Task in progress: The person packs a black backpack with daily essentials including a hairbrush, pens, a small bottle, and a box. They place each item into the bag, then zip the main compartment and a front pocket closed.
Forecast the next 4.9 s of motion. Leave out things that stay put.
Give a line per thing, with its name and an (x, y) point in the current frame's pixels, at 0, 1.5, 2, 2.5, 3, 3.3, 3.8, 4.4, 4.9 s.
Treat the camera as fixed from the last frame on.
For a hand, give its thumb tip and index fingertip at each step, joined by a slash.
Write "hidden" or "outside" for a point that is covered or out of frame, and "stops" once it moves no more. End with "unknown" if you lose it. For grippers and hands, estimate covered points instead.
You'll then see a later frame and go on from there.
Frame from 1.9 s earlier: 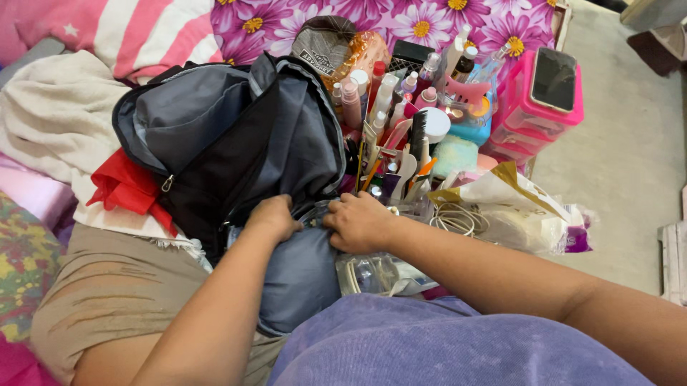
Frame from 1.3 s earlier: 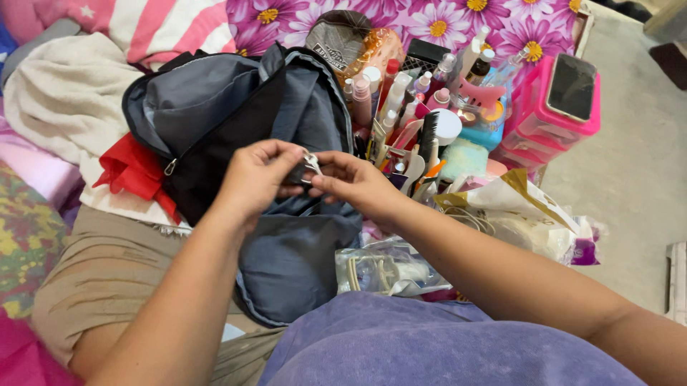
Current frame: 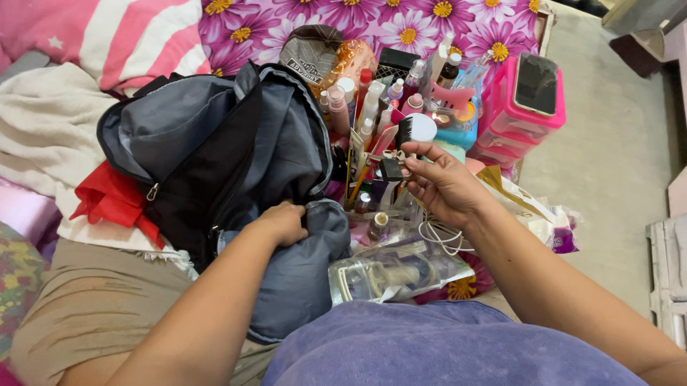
black backpack with checkered trim: (236, 191) (226, 192) (207, 184) (210, 188) (214, 177) (214, 177) (214, 177) (214, 177) (219, 191)
small translucent blue bottle: hidden hidden hidden (216, 203) (312, 164) (354, 180) (358, 193) (362, 207) (362, 207)
left hand: (305, 234)/(302, 217) (261, 240)/(243, 233) (191, 239)/(191, 235) (183, 216)/(189, 203) (283, 163)/(283, 152) (341, 172)/(338, 157) (364, 192)/(369, 186) (229, 160)/(230, 151) (170, 269)/(172, 235)
right hand: (412, 160)/(406, 148) (359, 202)/(351, 192) (304, 264)/(285, 248) (252, 237)/(260, 230) (262, 252)/(257, 237) (310, 260)/(297, 241) (341, 268)/(332, 251) (332, 293)/(333, 283) (317, 323)/(249, 276)

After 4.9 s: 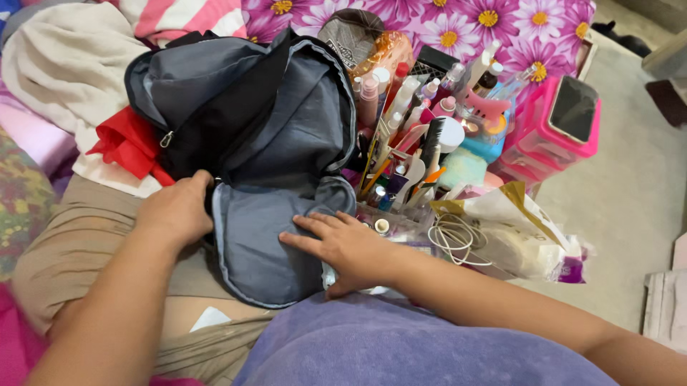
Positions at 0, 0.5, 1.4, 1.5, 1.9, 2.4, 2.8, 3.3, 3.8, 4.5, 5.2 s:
black backpack with checkered trim: (258, 155) (251, 146) (278, 134) (283, 135) (280, 120) (275, 122) (271, 126) (263, 125) (256, 119) (258, 118) (272, 128)
left hand: (203, 218)/(209, 187) (228, 194)/(222, 184) (205, 158)/(213, 157) (214, 161)/(221, 160) (237, 152)/(225, 146) (215, 137)/(199, 136) (209, 147)/(201, 144) (186, 140)/(186, 146) (173, 136)/(175, 142) (173, 137)/(169, 141) (181, 138)/(180, 140)
right hand: (336, 296)/(280, 236) (310, 169)/(311, 166) (353, 28)/(342, 27) (375, 12)/(368, 12) (228, 186)/(216, 141) (234, 150)/(233, 141) (249, 152)/(253, 147) (271, 153)/(278, 153) (319, 150)/(324, 147) (343, 144)/(348, 144) (192, 156)/(175, 132)

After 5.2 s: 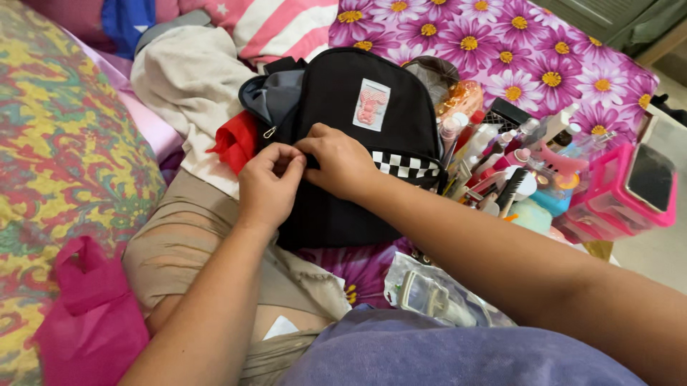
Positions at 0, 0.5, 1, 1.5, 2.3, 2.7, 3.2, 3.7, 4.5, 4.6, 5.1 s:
black backpack with checkered trim: (354, 155) (355, 159) (349, 150) (345, 152) (349, 144) (362, 141) (343, 139) (348, 141) (328, 140) (325, 138) (309, 138)
left hand: (300, 156)/(298, 157) (301, 178)/(295, 164) (307, 164)/(298, 149) (306, 160)/(299, 140) (301, 158)/(295, 142) (347, 146)/(347, 138) (303, 140)/(301, 132) (376, 148)/(378, 119) (350, 151)/(352, 143) (339, 146)/(342, 136) (309, 130)/(319, 107)
right hand: (303, 173)/(293, 151) (315, 158)/(312, 151) (303, 160)/(307, 137) (328, 136)/(328, 129) (389, 128)/(397, 125) (381, 139)/(387, 136) (418, 135)/(423, 131) (431, 134)/(431, 138) (396, 177)/(395, 175) (401, 172)/(399, 163) (376, 162)/(380, 141)

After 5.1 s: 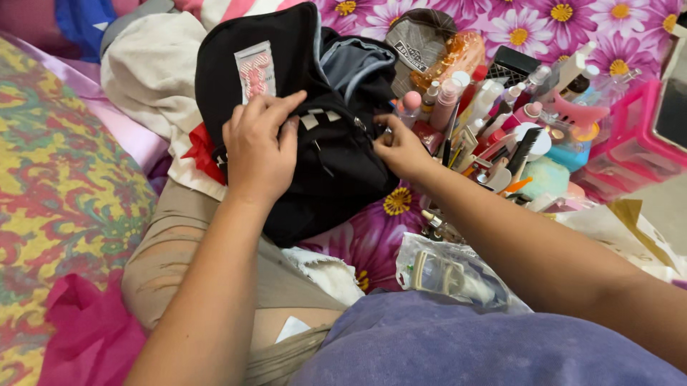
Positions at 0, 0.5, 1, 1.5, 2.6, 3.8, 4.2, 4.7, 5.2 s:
black backpack with checkered trim: (298, 129) (320, 127) (350, 152) (369, 153) (356, 158) (365, 155) (374, 148) (376, 146) (388, 139)
left hand: (295, 123)/(302, 97) (372, 85)/(378, 59) (250, 119)/(247, 118) (337, 153)/(327, 136) (293, 121)/(287, 121) (364, 76)/(332, 54) (362, 55)/(356, 48) (418, 28)/(386, 0) outside
right hand: (372, 146)/(374, 123) (420, 117)/(426, 85) (443, 185)/(441, 163) (327, 135)/(311, 119) (327, 147)/(325, 137) outside/(387, 9) (417, 7)/(416, 18) outside (492, 7)/(489, 16)

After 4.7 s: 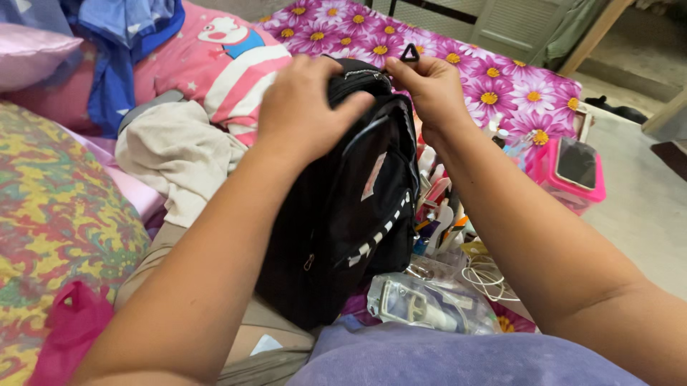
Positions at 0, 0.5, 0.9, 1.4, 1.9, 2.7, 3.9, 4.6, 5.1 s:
black backpack with checkered trim: (338, 193) (348, 187) (339, 187) (330, 183) (330, 200) (316, 210) (316, 215) (320, 200) (327, 208)
left hand: (362, 98)/(335, 78) (319, 69)/(315, 63) (274, 72)/(269, 69) (251, 67)/(246, 68) (285, 45)/(279, 11) (349, 118)/(349, 115) (256, 225)/(234, 226) (394, 184)/(394, 154) (384, 168)/(382, 165)
right hand: (391, 62)/(389, 70) (427, 81)/(427, 87) (433, 95)/(433, 103) (430, 125)/(430, 131) (450, 116)/(451, 126) (407, 165)/(407, 170) (387, 206)/(392, 200) (404, 172)/(396, 173) (388, 204)/(399, 180)

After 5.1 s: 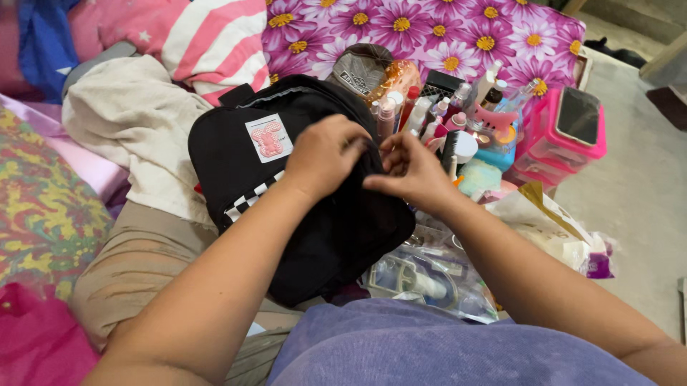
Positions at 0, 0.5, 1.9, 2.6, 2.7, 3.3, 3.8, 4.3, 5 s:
black backpack with checkered trim: (306, 188) (316, 191) (340, 179) (330, 171) (333, 171) (336, 171) (327, 188) (319, 188) (318, 182)
left hand: (367, 143)/(365, 139) (328, 90)/(318, 97) (283, 102)/(282, 121) (311, 103)/(305, 114) (322, 107)/(313, 114) (278, 149)/(271, 148) (260, 185)/(265, 173) (272, 219)/(275, 213) (288, 132)/(251, 129)
right hand: (372, 181)/(384, 155) (381, 182)/(398, 176) (435, 156)/(436, 160) (347, 150)/(347, 115) (326, 150)/(332, 125) (410, 113)/(418, 118) (401, 174)/(400, 168) (414, 165)/(405, 154) (277, 151)/(276, 139)

